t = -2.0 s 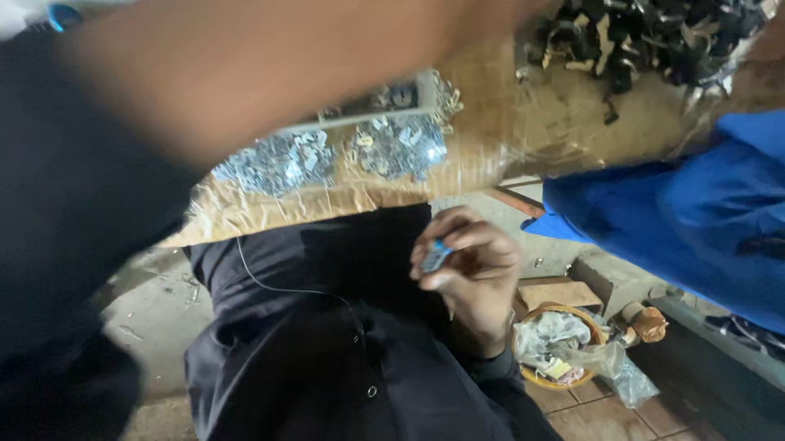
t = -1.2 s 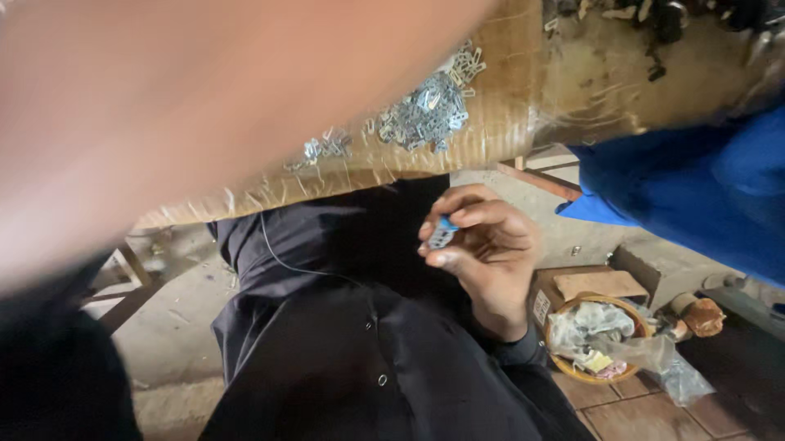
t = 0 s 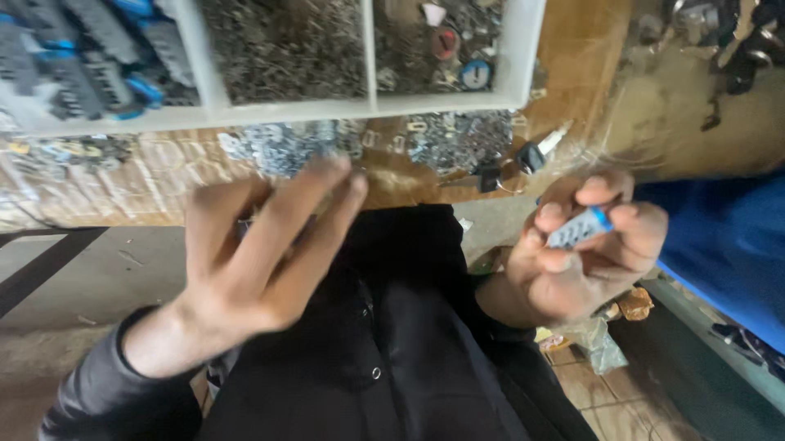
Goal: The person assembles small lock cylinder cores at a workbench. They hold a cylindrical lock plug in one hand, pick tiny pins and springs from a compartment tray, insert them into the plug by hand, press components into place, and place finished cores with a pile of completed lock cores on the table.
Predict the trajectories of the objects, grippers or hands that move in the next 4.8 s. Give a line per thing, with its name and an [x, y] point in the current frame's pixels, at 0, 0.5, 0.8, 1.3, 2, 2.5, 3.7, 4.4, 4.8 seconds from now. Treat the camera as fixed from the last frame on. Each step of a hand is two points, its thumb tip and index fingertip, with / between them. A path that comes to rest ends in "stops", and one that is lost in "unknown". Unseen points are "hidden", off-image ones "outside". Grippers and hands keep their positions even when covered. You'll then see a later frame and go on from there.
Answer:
grey lock plug with blue cap: [579, 228] [314, 278] [307, 290] [314, 255] [294, 291] [367, 276] [428, 272] [376, 266] [372, 274]
left hand: [313, 204]/[345, 187] [197, 243]/[178, 203] [205, 206]/[136, 131] [185, 220]/[173, 216] [273, 282]/[264, 272] [262, 251]/[260, 250] [358, 230]/[372, 222] [347, 295]/[353, 277] [350, 285]/[361, 278]
right hand: [548, 246]/[616, 214] [322, 308]/[316, 261] [308, 316]/[307, 269] [316, 291]/[316, 235] [308, 326]/[303, 279] [367, 313]/[374, 252] [421, 301]/[438, 255] [374, 301]/[387, 248] [371, 303]/[382, 255]

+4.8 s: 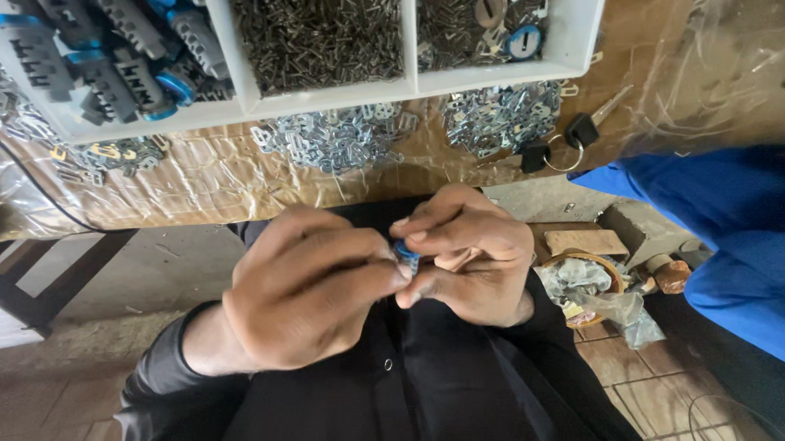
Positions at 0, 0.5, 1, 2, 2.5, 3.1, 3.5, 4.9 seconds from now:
grey lock plug with blue cap: [406, 258] [448, 254] [429, 251] [486, 249] [418, 261] [408, 269] [453, 262] [396, 290]
left hand: [386, 271]/[398, 264] [376, 224]/[391, 208] [422, 264]/[420, 258] [401, 220]/[397, 177] [405, 280]/[410, 282] [289, 238]/[310, 213] [363, 222]/[372, 211] [384, 304]/[394, 312]
right hand: [406, 288]/[416, 238] [440, 287]/[451, 235] [426, 286]/[439, 232] [483, 287]/[501, 235] [420, 293]/[426, 238] [412, 306]/[414, 251] [444, 294]/[458, 240] [404, 315]/[404, 270]

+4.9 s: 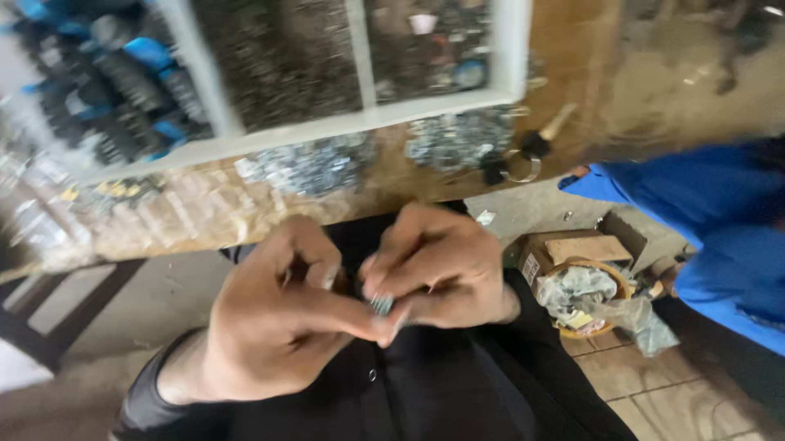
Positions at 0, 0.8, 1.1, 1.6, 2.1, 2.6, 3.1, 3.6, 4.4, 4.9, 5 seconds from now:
grey lock plug with blue cap: [381, 301] [335, 248] [349, 322] hidden hidden hidden hidden hidden hidden hidden hidden
grey lock plug with blue cap: hidden hidden hidden hidden hidden outside [411, 52] outside [384, 6] [457, 31] [458, 33]
black-headed keys on a ring: [518, 159] [371, 316] [322, 440] hidden hidden hidden hidden hidden hidden hidden hidden
left hand: [370, 316]/[377, 321] [438, 304]/[459, 291] [442, 383]/[483, 398] [137, 15]/outside [181, 72]/[176, 18] [81, 96]/[37, 57] [273, 61]/[259, 33] [266, 55]/[262, 19] [266, 58]/[263, 7] [248, 45]/[244, 47] [310, 53]/outside
right hand: [390, 326]/[387, 282] [370, 256]/[357, 244] [344, 293]/[347, 273] [432, 265]/[461, 190] [398, 58]/[389, 18] [300, 78]/outside [378, 81]/[370, 18] outside [376, 68]/outside [432, 77]/[476, 11] [436, 80]/[478, 11]

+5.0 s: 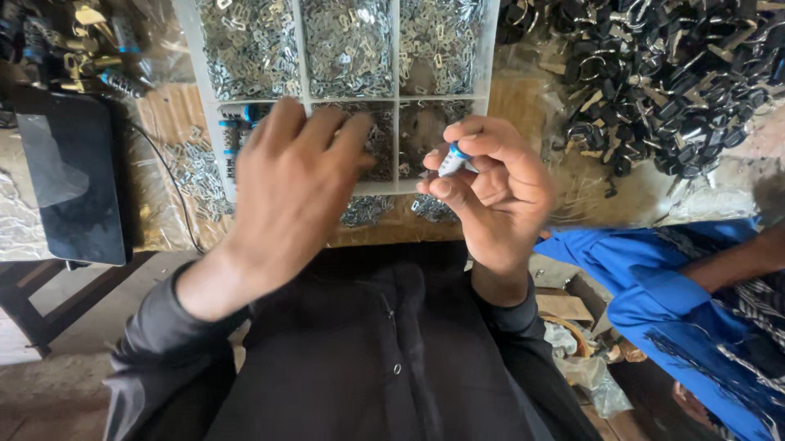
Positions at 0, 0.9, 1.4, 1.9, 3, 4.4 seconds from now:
grey lock plug with blue cap: [453, 159] [408, 167] [416, 161] [405, 168] [412, 170] [400, 172]
left hand: [371, 158]/[363, 126] [371, 175]/[372, 167] [340, 159]/[354, 137] [376, 173]/[374, 165] [354, 150]/[355, 144] [384, 173]/[379, 165]
right hand: [438, 179]/[464, 152] [400, 187]/[423, 156] [406, 182]/[429, 148] [401, 183]/[421, 157] [399, 190]/[426, 162] [400, 185]/[414, 161]

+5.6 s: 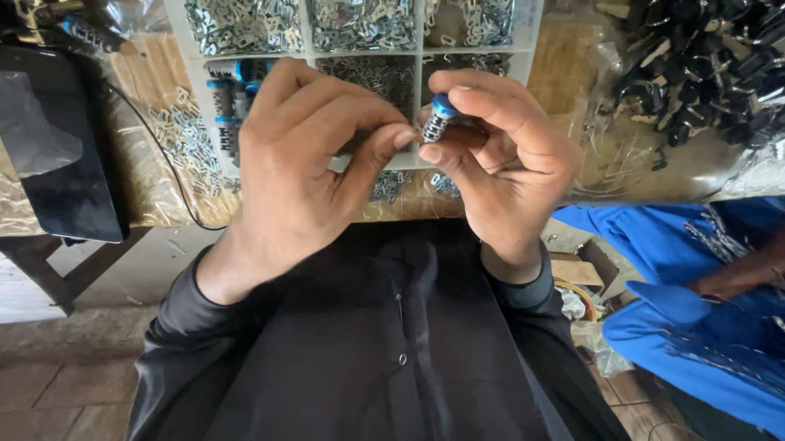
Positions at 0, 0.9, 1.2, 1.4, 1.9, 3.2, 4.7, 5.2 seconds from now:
grey lock plug with blue cap: [437, 118] [418, 132] [417, 134] [415, 133] [425, 146] [429, 126] [467, 232] [467, 256]
left hand: [397, 133]/[388, 127] [393, 136]/[364, 117] [389, 138]/[351, 128] [391, 136]/[356, 129] [404, 148]/[360, 159] [402, 127]/[392, 111] outside outside
right hand: [425, 144]/[458, 99] [412, 154]/[436, 118] [408, 152]/[432, 115] [405, 156]/[427, 118] [407, 157]/[432, 130] [417, 140]/[444, 106] [459, 247]/[481, 224] [457, 264]/[477, 248]

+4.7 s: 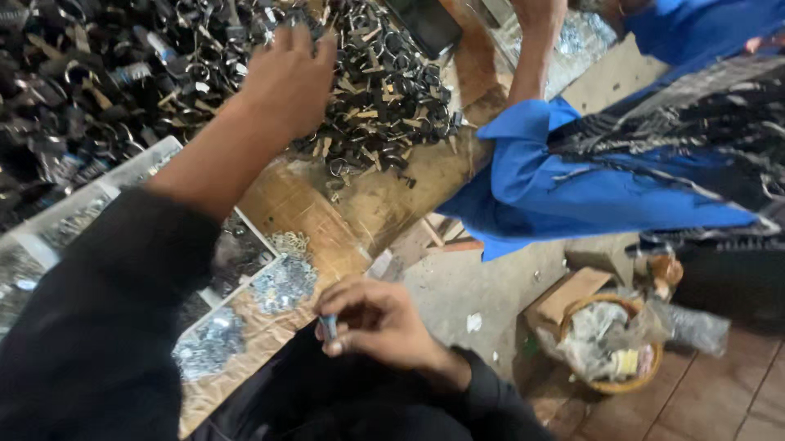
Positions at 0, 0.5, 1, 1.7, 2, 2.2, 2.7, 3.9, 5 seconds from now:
grey lock plug with blue cap: [329, 328] [345, 346] [347, 338] [378, 274] [309, 279] [306, 277] [303, 282] [300, 296] [297, 295]
black-headed keys on a ring: hidden hidden hidden [338, 260] [297, 302] [270, 306] stops
left hand: [326, 80]/[330, 32] [337, 90]/[338, 86] unknown
right hand: [336, 345]/[331, 314] [346, 360]/[343, 333] [346, 356]/[346, 326] [375, 298]/[380, 263] [312, 302]/[310, 267] [310, 300]/[307, 265] [306, 305]/[301, 270] [306, 315]/[301, 282] [304, 314]/[298, 282]

